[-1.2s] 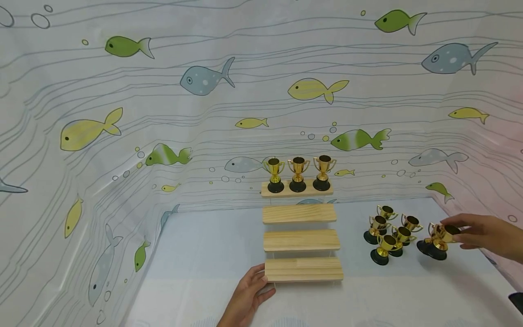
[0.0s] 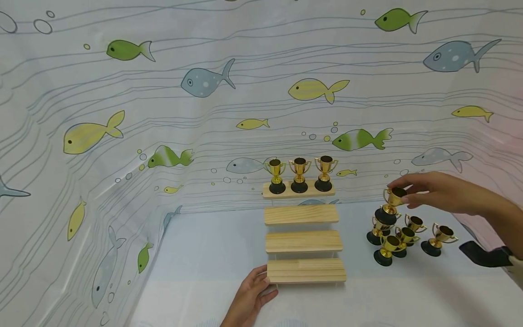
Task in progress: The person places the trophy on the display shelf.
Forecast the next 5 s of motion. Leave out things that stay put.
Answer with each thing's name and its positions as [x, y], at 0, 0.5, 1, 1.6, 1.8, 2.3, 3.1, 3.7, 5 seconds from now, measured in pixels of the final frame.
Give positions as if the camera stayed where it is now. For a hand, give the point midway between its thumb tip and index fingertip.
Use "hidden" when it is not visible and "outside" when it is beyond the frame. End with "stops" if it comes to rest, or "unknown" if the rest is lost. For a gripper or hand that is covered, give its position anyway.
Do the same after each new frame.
small gold trophy with black base: [391, 206] [359, 201] [327, 198] [301, 198] [294, 199] [282, 202] [277, 206] stops
right hand: [391, 195] [358, 190] [324, 186] [294, 188] [286, 189] [274, 190] [269, 195] [268, 195] [306, 197]

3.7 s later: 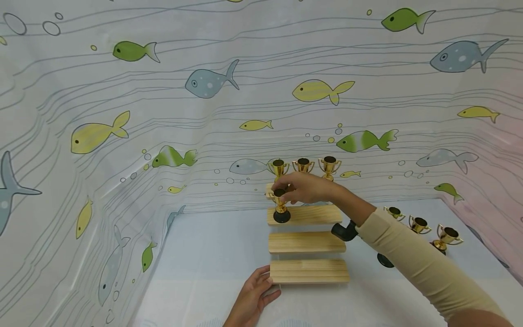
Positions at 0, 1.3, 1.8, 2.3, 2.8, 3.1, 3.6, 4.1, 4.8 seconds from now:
right hand: [272, 196] [310, 198] [380, 212] [433, 215] [445, 220] [446, 226] [443, 233] stops

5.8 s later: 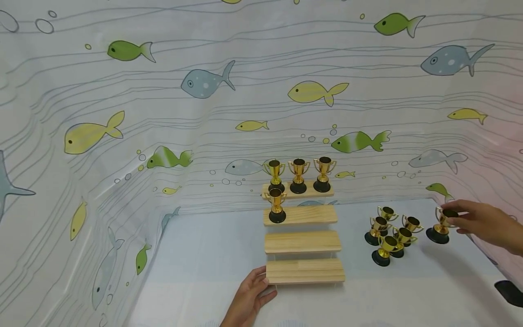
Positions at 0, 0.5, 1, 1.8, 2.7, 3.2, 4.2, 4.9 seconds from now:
small gold trophy with black base: [443, 226] [430, 212] [398, 207] [357, 202] [325, 202] [314, 203] [303, 203] [302, 204]
right hand: [439, 216] [427, 201] [398, 197] [356, 192] [322, 191] [309, 191] [296, 193] [295, 195]

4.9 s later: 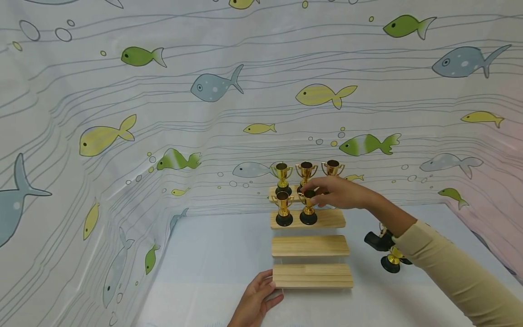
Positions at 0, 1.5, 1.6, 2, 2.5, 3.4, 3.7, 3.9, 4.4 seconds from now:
right hand: [302, 198] [360, 197] [363, 198] [392, 203] [419, 214] [418, 228] stops

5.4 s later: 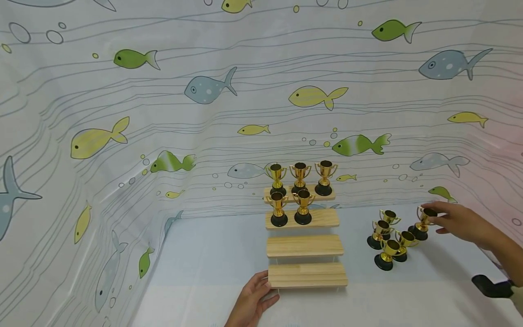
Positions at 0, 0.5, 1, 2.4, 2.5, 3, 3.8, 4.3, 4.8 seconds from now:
small gold trophy with black base: [424, 224] [422, 215] [398, 210] [344, 206] [341, 206] [331, 205] stops
right hand: [421, 214] [419, 206] [397, 199] [341, 194] [339, 194] [327, 193] [323, 195] stops

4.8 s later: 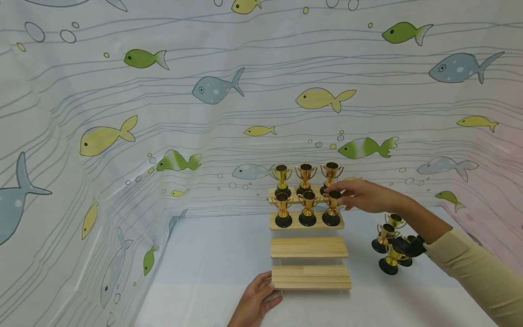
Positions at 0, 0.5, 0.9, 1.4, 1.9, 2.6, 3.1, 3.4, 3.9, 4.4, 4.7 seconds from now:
right hand: [327, 197] [330, 196] [341, 194] [372, 202] [384, 216] [386, 225] [387, 225] [384, 225] [380, 230] stops

